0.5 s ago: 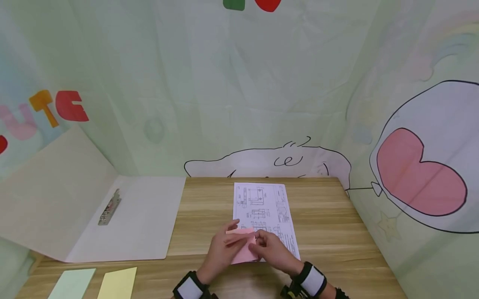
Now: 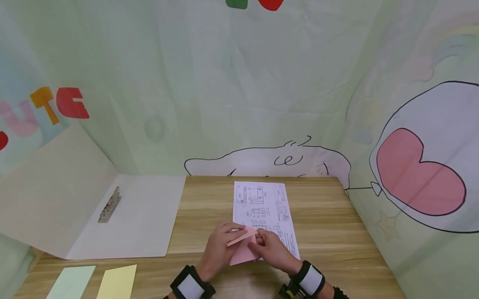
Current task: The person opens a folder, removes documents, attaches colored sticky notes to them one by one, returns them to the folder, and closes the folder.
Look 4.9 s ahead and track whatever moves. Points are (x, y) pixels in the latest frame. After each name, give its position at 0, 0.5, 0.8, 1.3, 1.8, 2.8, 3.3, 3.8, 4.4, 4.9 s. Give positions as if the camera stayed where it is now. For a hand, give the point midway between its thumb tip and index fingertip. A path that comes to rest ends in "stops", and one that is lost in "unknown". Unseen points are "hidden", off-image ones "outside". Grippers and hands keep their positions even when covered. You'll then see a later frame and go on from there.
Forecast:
pink sticky note pad: (243, 253) (242, 253) (242, 249) (246, 249) (272, 222) (308, 199) stops
pink sticky note: (242, 236) (236, 227) (229, 221) (218, 216) (216, 221) (215, 222) (216, 223) (217, 223) (233, 224) (243, 232)
left hand: (238, 233) (230, 225) (222, 225) (213, 217) (208, 224) (206, 222) (207, 222) (208, 221) (224, 224) (237, 229)
right hand: (239, 241) (241, 244) (240, 244) (245, 243) (269, 219) (306, 200) (308, 203) (304, 200) (255, 209) (236, 225)

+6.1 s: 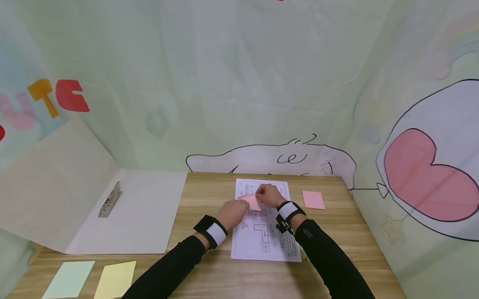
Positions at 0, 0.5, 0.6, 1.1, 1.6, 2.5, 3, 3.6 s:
left hand: (237, 209) (238, 203) (238, 203) (239, 207) (239, 208) (240, 206) (239, 209) (205, 233)
right hand: (247, 195) (249, 192) (249, 191) (249, 190) (235, 199) (246, 196) (254, 196) (251, 195)

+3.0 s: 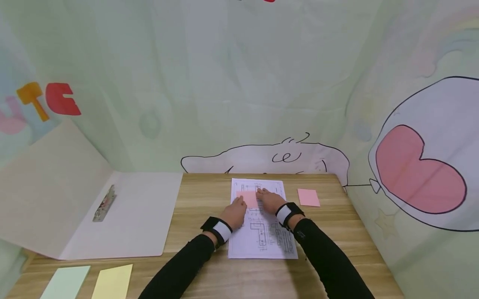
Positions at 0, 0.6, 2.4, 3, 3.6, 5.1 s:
yellow sticky note pad: (112, 282) (112, 282) (121, 277) (165, 263) (233, 240) (250, 247)
left hand: (235, 208) (202, 234) (119, 270) (163, 248) (223, 226) (234, 234)
right hand: (250, 196) (247, 194) (256, 218) (246, 233) (236, 242) (243, 237)

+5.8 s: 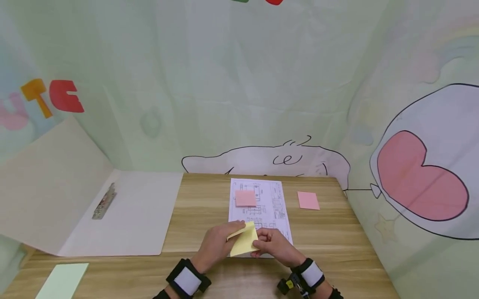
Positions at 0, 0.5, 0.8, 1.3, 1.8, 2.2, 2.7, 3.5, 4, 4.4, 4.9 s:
yellow sticky note pad: (244, 244) (243, 246) (242, 247) (240, 248) (247, 249) (264, 235) (301, 218) (318, 225) (318, 226) stops
yellow sticky note: (241, 231) (240, 230) (239, 227) (229, 220) (217, 210) (229, 216) (229, 216) (230, 217) (233, 217) (238, 224) (257, 240)
left hand: (236, 228) (237, 228) (233, 224) (224, 220) (209, 211) (219, 213) (219, 212) (219, 212) (223, 215) (232, 222) (246, 236)
right hand: (242, 240) (237, 236) (238, 238) (238, 240) (245, 242) (261, 229) (297, 216) (314, 225) (319, 226) (298, 218) (250, 226)

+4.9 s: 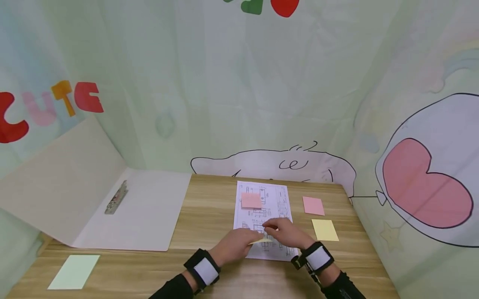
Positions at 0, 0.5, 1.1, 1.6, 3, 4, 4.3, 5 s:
right hand: (255, 227) (250, 230) (255, 228) (255, 225) (252, 225) (257, 225) (263, 225) (270, 240)

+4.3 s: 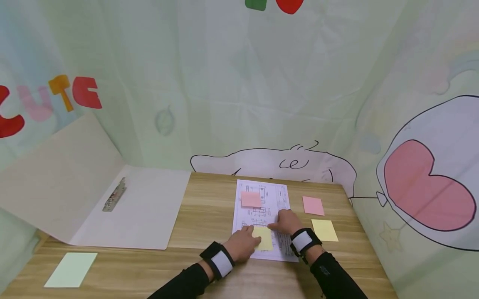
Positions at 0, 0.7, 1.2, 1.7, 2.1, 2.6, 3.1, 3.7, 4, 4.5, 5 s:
stapled technical drawing document: (264, 218) (264, 218) (264, 218) (264, 218) (265, 218) (264, 218) (264, 222) (264, 231) (264, 233) (260, 241) (259, 244)
left hand: (247, 244) (244, 243) (244, 249) (244, 242) (245, 237) (243, 225) (237, 215) (209, 191) (193, 182) (173, 178) (163, 184)
right hand: (263, 224) (269, 239) (270, 241) (268, 238) (276, 226) (281, 221) (268, 233) (269, 243) (268, 246) (264, 249) (261, 251)

